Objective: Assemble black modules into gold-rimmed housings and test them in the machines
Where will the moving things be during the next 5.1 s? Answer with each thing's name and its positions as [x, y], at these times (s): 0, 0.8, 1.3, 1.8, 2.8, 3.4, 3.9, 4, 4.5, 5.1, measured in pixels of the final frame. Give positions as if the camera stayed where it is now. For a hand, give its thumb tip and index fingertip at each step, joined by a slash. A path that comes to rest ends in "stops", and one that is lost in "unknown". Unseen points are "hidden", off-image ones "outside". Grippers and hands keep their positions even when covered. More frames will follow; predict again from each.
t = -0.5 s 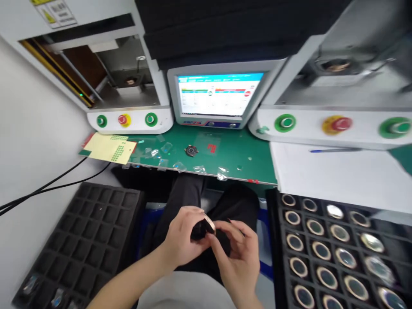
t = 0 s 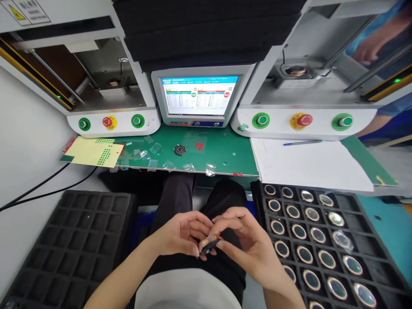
gold-rimmed watch housing with black module: [209, 245] [206, 236] [207, 234] [208, 234] [189, 216] [196, 228] [204, 232] [208, 232] [219, 239] [228, 241]
left hand: [201, 264]/[212, 230] [213, 255]/[209, 213] [214, 252]/[211, 210] [214, 252]/[214, 213] [191, 200]/[194, 214] [204, 213]/[207, 228] [209, 228]/[223, 235] [212, 234]/[228, 239] [221, 239]/[232, 246] [229, 244]/[239, 243]
right hand: [218, 237]/[224, 220] [215, 240]/[217, 251] [214, 237]/[217, 248] [215, 237]/[226, 244] [225, 216]/[223, 227] [200, 218]/[192, 204] [210, 227]/[203, 217] [212, 228]/[207, 221] [223, 231]/[219, 231] [234, 226]/[224, 232]

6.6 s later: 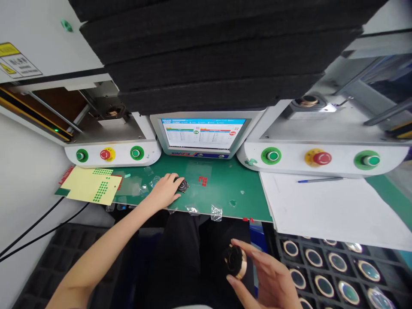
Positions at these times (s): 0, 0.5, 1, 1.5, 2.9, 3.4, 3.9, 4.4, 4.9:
gold-rimmed watch housing with black module: [236, 262] [225, 257] [222, 274] [213, 181] [211, 178] stops
gold-rimmed watch housing with black module: [182, 185] [184, 185] [168, 171] [194, 180] [193, 181] [193, 181] [193, 181] [194, 181] [122, 146]
gold-rimmed watch housing with dark face: [113, 112] [113, 112] [113, 112] [113, 112] hidden [148, 177] [161, 185] stops
gold-rimmed watch housing with dark face: [307, 102] [307, 102] hidden hidden hidden hidden [272, 181] [249, 193] [253, 196]
left hand: [178, 194]/[184, 181] [181, 191]/[186, 184] [172, 170]/[176, 172] [195, 176]/[194, 175] unknown
right hand: [231, 272]/[249, 257] [219, 267]/[236, 251] [212, 289]/[229, 269] [201, 184]/[203, 176] [339, 81]/[328, 95] unknown

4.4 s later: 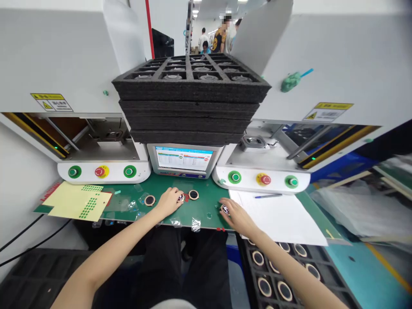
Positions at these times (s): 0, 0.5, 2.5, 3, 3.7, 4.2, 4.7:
gold-rimmed watch housing with black module: [194, 195] [193, 195] hidden hidden hidden [250, 142] [250, 142]
gold-rimmed watch housing with black module: [180, 197] [122, 165] hidden hidden [113, 135] stops
gold-rimmed watch housing with dark face: [149, 200] [149, 200] [149, 200] [149, 200] [149, 200] [153, 200] [162, 211]
left hand: [185, 199]/[183, 195] [128, 165]/[127, 161] unknown
right hand: [217, 211]/[216, 203] [189, 196]/[190, 190] unknown

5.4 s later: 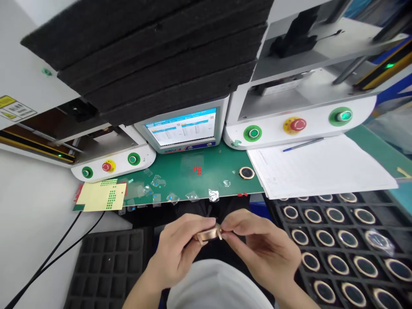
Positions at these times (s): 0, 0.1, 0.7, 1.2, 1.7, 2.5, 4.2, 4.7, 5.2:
gold-rimmed watch housing with dark face: [208, 233] [208, 235] [205, 236] [206, 238] [175, 201] [197, 214] [267, 219] outside outside
clear protective film piece: [214, 196] [214, 196] [214, 196] [214, 196] [215, 196] [199, 223] [249, 221] hidden hidden
left hand: [203, 242]/[216, 225] [204, 241]/[218, 225] [200, 241]/[215, 228] [199, 239]/[214, 226] [176, 198]/[177, 196] [189, 204]/[201, 210] [280, 217]/[265, 212] unknown
right hand: [225, 235]/[235, 237] [225, 235]/[234, 237] [223, 239]/[232, 247] [227, 243]/[224, 251] [213, 199]/[215, 209] [198, 219]/[204, 240] [280, 226]/[271, 221] outside outside

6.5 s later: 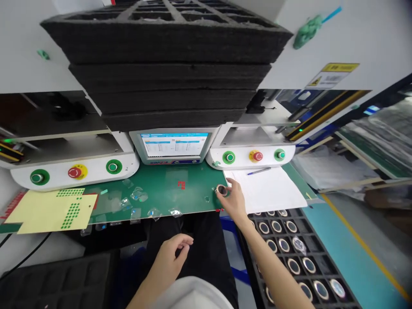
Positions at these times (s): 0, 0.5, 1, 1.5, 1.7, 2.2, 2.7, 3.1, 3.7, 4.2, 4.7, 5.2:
gold-rimmed watch housing with dark face: [222, 191] [194, 237] [197, 260] [205, 267] [206, 269] [208, 269] [164, 229] [168, 231] [149, 226] [164, 240] [186, 244] [193, 266]
left hand: [189, 243]/[195, 244] [190, 238]/[197, 234] [196, 261]/[197, 249] [190, 264]/[205, 258] [191, 265]/[206, 260] [193, 265]/[207, 259] [167, 226]/[166, 224] [170, 229]/[170, 225] [152, 225]/[149, 221] [163, 237]/[163, 232] [176, 238]/[189, 232] [192, 281]/[194, 237]
right hand: [215, 188]/[223, 180] [191, 248]/[200, 223] [210, 257]/[210, 255] [219, 260]/[214, 268] [219, 260]/[215, 270] [220, 261]/[217, 266] [220, 218]/[220, 223] [219, 210]/[217, 211] [193, 221]/[198, 225] [194, 241]/[201, 243] [202, 253]/[214, 253] [201, 261]/[211, 258]

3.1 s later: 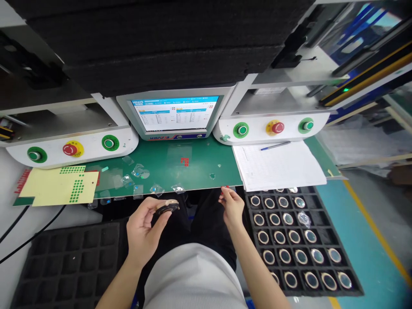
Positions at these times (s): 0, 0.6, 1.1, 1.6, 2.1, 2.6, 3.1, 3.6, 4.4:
gold-rimmed watch housing with dark face: [167, 208] [144, 204] [158, 218] [184, 223] [191, 242] [191, 250] [192, 246] [189, 246] [182, 228]
left hand: [168, 208]/[168, 205] [148, 205]/[144, 201] [160, 217]/[160, 212] [172, 220]/[188, 212] [189, 267]/[193, 220] [201, 277]/[197, 225] [201, 271]/[198, 225] [194, 271]/[194, 225] [178, 218]/[189, 230]
right hand: [223, 186]/[221, 187] [194, 198]/[200, 201] [194, 220]/[202, 222] [202, 234]/[215, 234] [200, 244]/[212, 241] [201, 252]/[213, 248] [202, 251]/[213, 249] [195, 253]/[201, 233] [207, 232]/[206, 222]

